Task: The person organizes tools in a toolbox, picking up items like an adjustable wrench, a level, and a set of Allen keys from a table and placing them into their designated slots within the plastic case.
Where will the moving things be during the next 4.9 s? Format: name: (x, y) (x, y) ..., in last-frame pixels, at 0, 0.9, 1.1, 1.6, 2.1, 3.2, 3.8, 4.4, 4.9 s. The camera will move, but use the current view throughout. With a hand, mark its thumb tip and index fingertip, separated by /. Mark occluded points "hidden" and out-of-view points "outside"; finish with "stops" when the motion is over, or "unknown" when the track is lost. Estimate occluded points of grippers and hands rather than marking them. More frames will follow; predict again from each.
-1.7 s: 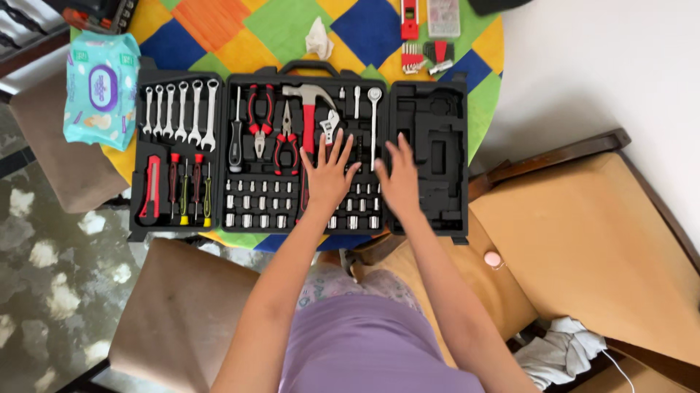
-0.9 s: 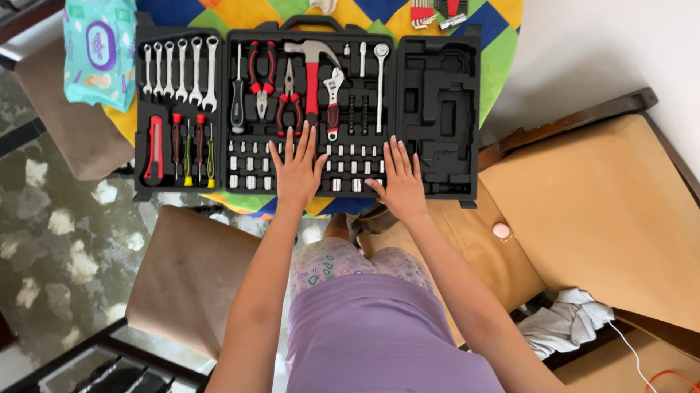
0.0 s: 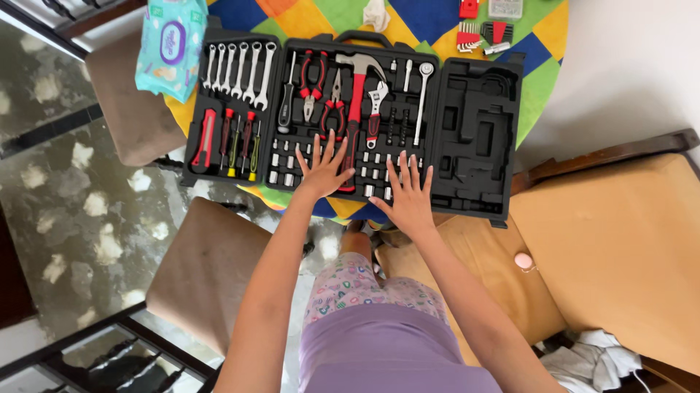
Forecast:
red spirit level: (469, 8) (469, 8) (469, 8) (469, 8) (469, 8) (416, 10) (386, 83) (415, 146) (434, 151)
left hand: (351, 167)/(343, 136) (208, 70)/(200, 42) (219, 79)/(210, 48) (233, 80)/(237, 57) (292, 71)/(295, 48) outside outside (423, 62)/(427, 51) (455, 74)/(459, 74)
right hand: (370, 197)/(391, 159) (365, 155)/(373, 132) (359, 142)/(370, 121) (362, 136)/(372, 118) (413, 97)/(414, 92) (430, 2)/outside (390, 96)/(397, 83) (417, 177)/(440, 158) (442, 172)/(470, 157)

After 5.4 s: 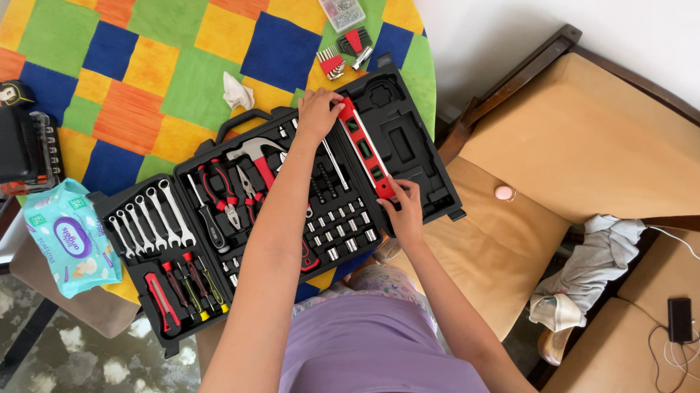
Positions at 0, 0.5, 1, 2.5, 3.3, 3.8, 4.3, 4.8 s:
left hand: (342, 106)/(341, 101) (349, 102)/(338, 100) (349, 101)/(336, 97) (340, 93)/(339, 86) (351, 102)/(336, 91) (356, 108)/(334, 91) (354, 106)/(334, 90) (361, 109)/(331, 86)
right hand: (381, 202)/(391, 178) (385, 194)/(386, 171) (388, 180)/(388, 170) (382, 168)/(388, 161) (378, 166)/(401, 148) (374, 165)/(393, 149) (376, 162)/(394, 151) (382, 177)/(393, 152)

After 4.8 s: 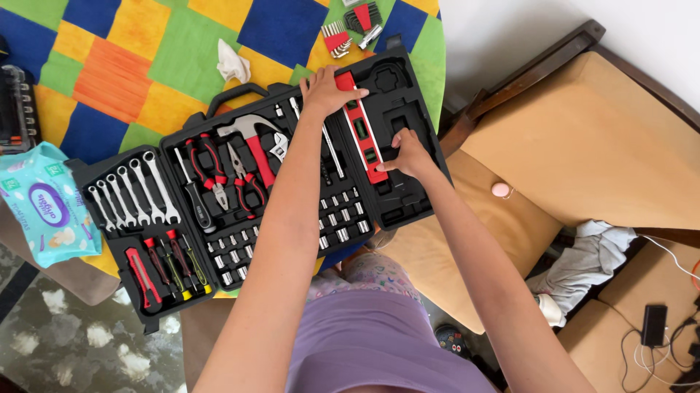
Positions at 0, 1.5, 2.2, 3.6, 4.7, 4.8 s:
red spirit level: (361, 128) (348, 118) (349, 123) (334, 138) stops
silver Allen key set in red holder: (336, 40) (336, 40) (336, 40) (341, 32) (350, 126) (350, 130)
left hand: (365, 97)/(334, 67) (351, 89)/(336, 70) (349, 79)/(340, 73) (353, 37)/(319, 39) (341, 139)/(345, 131) (342, 143)/(347, 134)
right hand: (381, 171)/(395, 144) (372, 176)/(393, 150) (374, 171)/(384, 158) (373, 167)/(383, 155) (353, 127)/(355, 112) (354, 133)/(356, 117)

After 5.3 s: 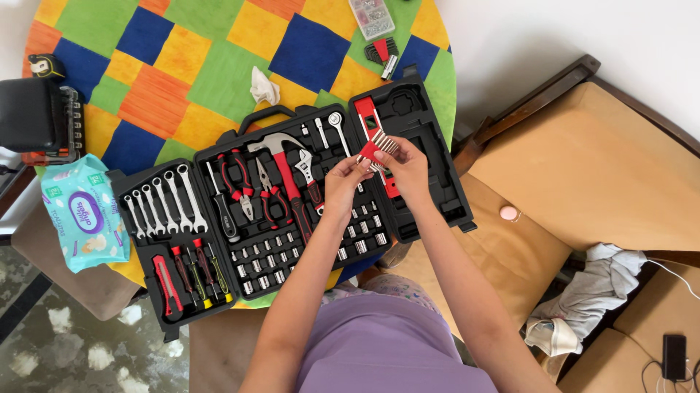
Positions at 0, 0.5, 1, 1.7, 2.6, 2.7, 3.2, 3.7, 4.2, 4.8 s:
silver Allen key set in red holder: (374, 151) (368, 147) (360, 145) (357, 142) (355, 135) (356, 135) (367, 143) (364, 141) (366, 139) (359, 122)
left hand: (366, 162)/(367, 157) (356, 157)/(357, 151) (353, 160)/(352, 159) (349, 155)/(349, 154) (349, 147)/(344, 150) (352, 148)/(344, 151) (359, 148)/(352, 150) (355, 147)/(352, 152) (358, 153)/(355, 151) (355, 136)/(353, 138)
right hand: (377, 151)/(382, 139) (371, 166)/(375, 154) (365, 161)/(366, 155) (367, 139)/(361, 148) (353, 151)/(362, 137) (353, 153)/(361, 137) (353, 163)/(364, 132) (355, 162)/(366, 132) (357, 159)/(366, 128) (367, 137)/(373, 115)

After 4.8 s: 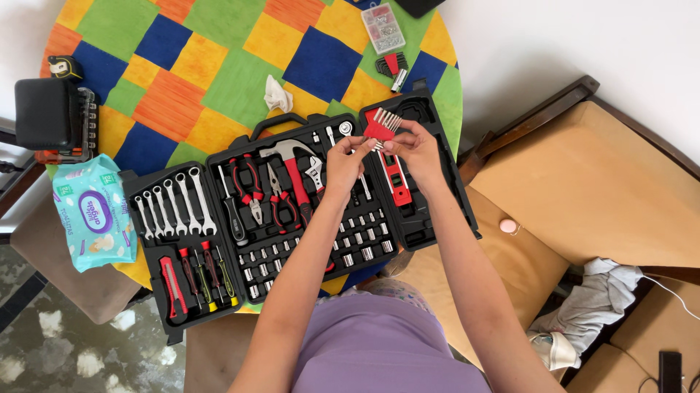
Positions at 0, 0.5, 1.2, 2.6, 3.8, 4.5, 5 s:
silver Allen key set in red holder: (380, 129) (372, 124) (372, 136) (381, 148) (440, 216) (418, 220) (423, 227)
left hand: (373, 143)/(370, 145) (373, 139)/(371, 141) (378, 148)/(371, 139) (379, 135)/(382, 131) (373, 215)/(375, 203) (396, 239)/(396, 225) (429, 256)/(424, 225)
right hand: (386, 144)/(392, 123) (389, 132)/(384, 133) (391, 136)/(388, 142) (386, 158)/(378, 157) (453, 221)/(453, 216) (431, 219)/(430, 213) (430, 226)/(441, 207)

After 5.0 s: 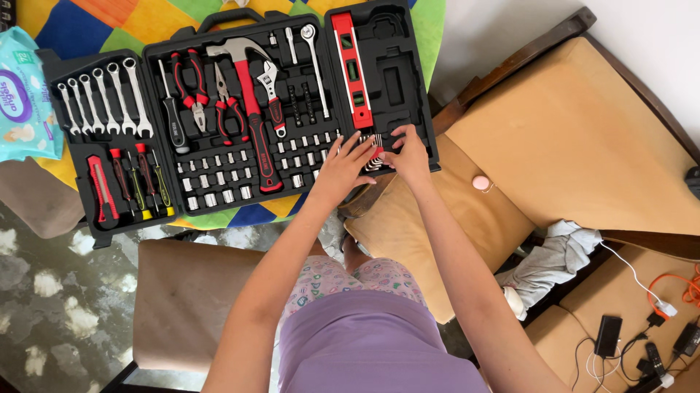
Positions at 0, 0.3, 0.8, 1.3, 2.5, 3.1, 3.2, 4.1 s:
left hand: (374, 182)/(373, 147) (375, 187)/(374, 149) (378, 175)/(370, 148) (372, 151)/(369, 137) (358, 172)/(377, 148) (366, 178)/(363, 137) (366, 179)/(363, 136) (286, 175)/(286, 172)
right hand: (383, 155)/(397, 136) (387, 151)/(395, 138) (385, 153)/(391, 144) (384, 153)/(388, 148) (399, 177)/(385, 154) (391, 175)/(379, 143) (389, 172)/(374, 142) (412, 176)/(418, 175)

